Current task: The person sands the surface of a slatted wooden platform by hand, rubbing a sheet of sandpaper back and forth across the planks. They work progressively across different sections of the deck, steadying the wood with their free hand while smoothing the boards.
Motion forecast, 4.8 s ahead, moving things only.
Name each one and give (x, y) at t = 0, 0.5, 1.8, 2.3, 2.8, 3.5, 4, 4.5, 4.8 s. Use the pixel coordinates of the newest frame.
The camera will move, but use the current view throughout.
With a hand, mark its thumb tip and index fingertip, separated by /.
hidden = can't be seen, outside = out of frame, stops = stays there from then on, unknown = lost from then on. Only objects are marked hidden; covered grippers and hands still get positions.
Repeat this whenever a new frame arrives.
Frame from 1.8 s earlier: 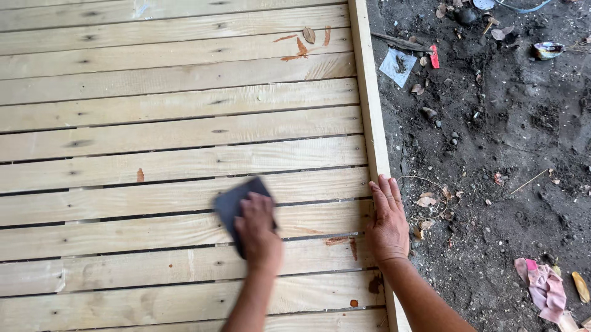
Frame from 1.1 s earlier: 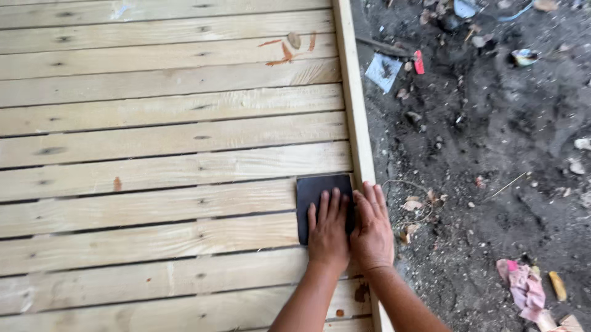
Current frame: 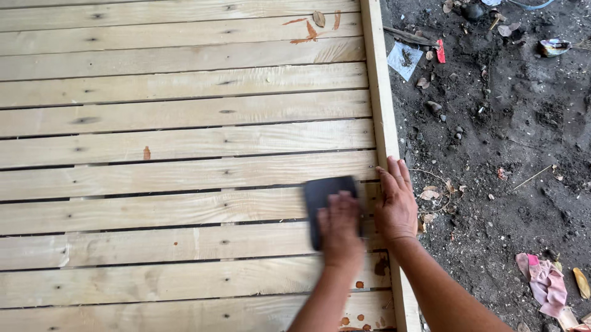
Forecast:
black sandpaper sheet: (332, 211) (263, 205) (333, 214) (297, 196) (363, 185) (321, 201) (373, 191) stops
left hand: (332, 228)/(340, 196) (282, 215)/(282, 184) (333, 232)/(352, 202) (283, 188)/(287, 181) (234, 195)/(214, 167) (236, 197)/(216, 169) (234, 194)/(215, 166) (230, 192)/(211, 165) (229, 189)/(210, 162)
right hand: (386, 188)/(379, 168) (387, 189)/(381, 171) (362, 160)/(359, 173) (318, 184)/(323, 161) (359, 202)/(351, 168) (309, 220)/(307, 195) (352, 216)/(361, 190) (361, 220)/(362, 197) (362, 219)/(360, 195)

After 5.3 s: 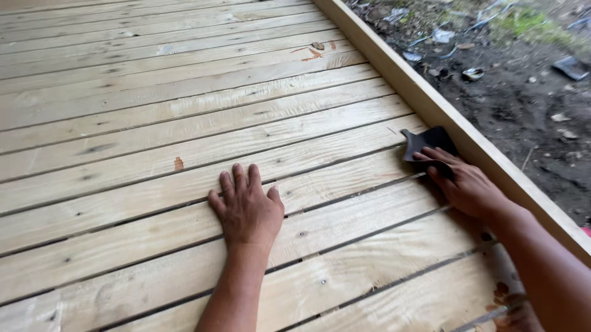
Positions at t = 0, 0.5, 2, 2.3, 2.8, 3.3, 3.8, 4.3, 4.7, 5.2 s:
black sandpaper sheet: (430, 150) (424, 140) (346, 230) (311, 164) (286, 174) (277, 177) (435, 182) (359, 190) (280, 228) (305, 226)
left hand: (274, 189)/(249, 166) (279, 185)/(254, 161) (239, 197)/(229, 173) (237, 193)/(232, 171) (228, 178)/(227, 167) (224, 173)/(227, 169) (233, 177)/(234, 173) (236, 175)/(239, 172) (238, 177)/(239, 172) (237, 184)/(231, 167)
right hand: (432, 176)/(419, 158) (415, 160)/(410, 140) (318, 253)/(311, 214) (283, 187)/(285, 156) (266, 193)/(261, 163) (256, 209)/(248, 172) (391, 187)/(397, 158) (328, 204)/(330, 176) (277, 261)/(267, 232) (301, 252)/(297, 222)

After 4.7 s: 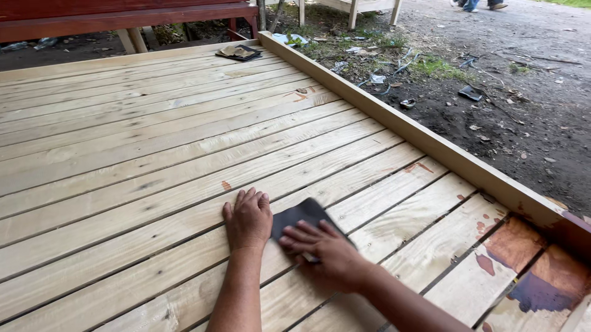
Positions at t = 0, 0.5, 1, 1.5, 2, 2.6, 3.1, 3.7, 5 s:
black sandpaper sheet: (309, 230) (327, 226) (347, 196) (396, 168) (380, 163) (367, 164) (264, 216) (202, 223) (233, 202)
left hand: (265, 195)/(261, 193) (265, 200)/(255, 189) (274, 221)/(247, 201) (266, 222)/(237, 205) (259, 223)/(234, 205) (260, 223)/(237, 205) (271, 232)/(258, 188) (225, 219)/(231, 212) (255, 204)/(263, 206)
right hand: (313, 257)/(298, 236) (330, 247)/(319, 225) (338, 219)/(329, 192) (369, 181)/(365, 161) (356, 182)/(352, 160) (346, 183)/(335, 162) (276, 228)/(264, 204) (342, 190)/(347, 175) (338, 190)/(339, 173)

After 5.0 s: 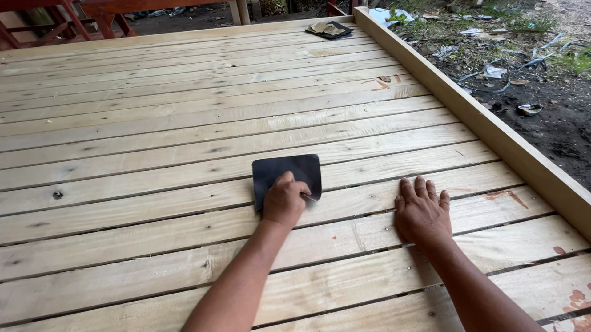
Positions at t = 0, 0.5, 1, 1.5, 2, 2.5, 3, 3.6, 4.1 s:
black sandpaper sheet: (287, 182) (294, 182) (319, 177) (344, 173) (250, 187) (275, 184) (357, 170) (343, 172) (360, 169)
left hand: (307, 188)/(314, 193) (315, 186)/(326, 188) (336, 182)/(341, 183) (356, 179)/(362, 184) (256, 195)/(267, 198) (287, 187)/(297, 191) (368, 175)/(372, 179) (354, 182)/(358, 186) (372, 177)/(376, 181)
right hand: (398, 195)/(406, 177) (388, 187)/(399, 174) (389, 187)/(399, 174) (391, 185)/(401, 173) (390, 183)/(402, 173) (390, 182)/(400, 175) (391, 183)/(398, 179) stops

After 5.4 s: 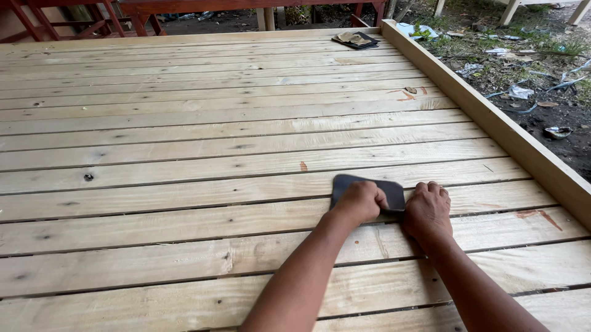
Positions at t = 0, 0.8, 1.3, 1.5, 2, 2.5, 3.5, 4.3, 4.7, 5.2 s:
black sandpaper sheet: (368, 197) (283, 211) (365, 203) (319, 207) (359, 204) (392, 201) (383, 202) (425, 196) (443, 198) (441, 200)
left hand: (374, 205)/(384, 205) (297, 220)/(307, 224) (375, 211)/(383, 217) (335, 217)/(341, 221) (375, 214)/(380, 220) (406, 212)/(412, 220) (403, 220)/(404, 220) (442, 204)/(444, 211) (466, 206)/(469, 213) (461, 214)/(465, 218)
right hand: (413, 198)/(420, 190) (415, 196)/(416, 188) (443, 208)/(436, 184) (483, 217)/(476, 194) (486, 220)/(479, 196) (488, 220)/(479, 196) (485, 218)/(478, 198) (514, 225)/(503, 203) (542, 234)/(537, 211) (545, 238)/(540, 214)

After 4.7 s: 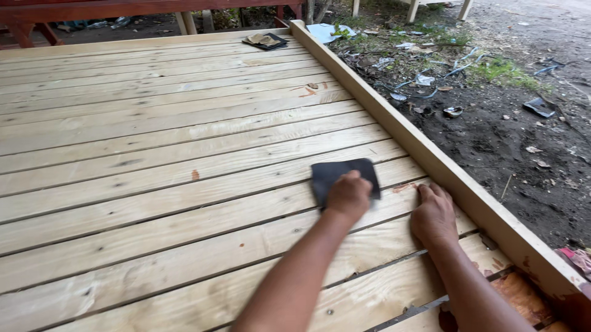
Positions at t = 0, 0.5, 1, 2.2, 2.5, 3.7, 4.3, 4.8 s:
black sandpaper sheet: (344, 184) (343, 186) (366, 181) (363, 155) (354, 159) (379, 154) (376, 155) (356, 158)
left hand: (363, 189)/(367, 194) (361, 196)/(365, 199) (391, 188)/(392, 191) (378, 161)/(383, 163) (370, 166)/(374, 169) (402, 153)/(401, 158) (397, 157)/(397, 160) (378, 168)/(378, 168)
right hand: (426, 202)/(421, 183) (427, 206)/(423, 185) (449, 204)/(450, 182) (417, 200)/(411, 188) stops

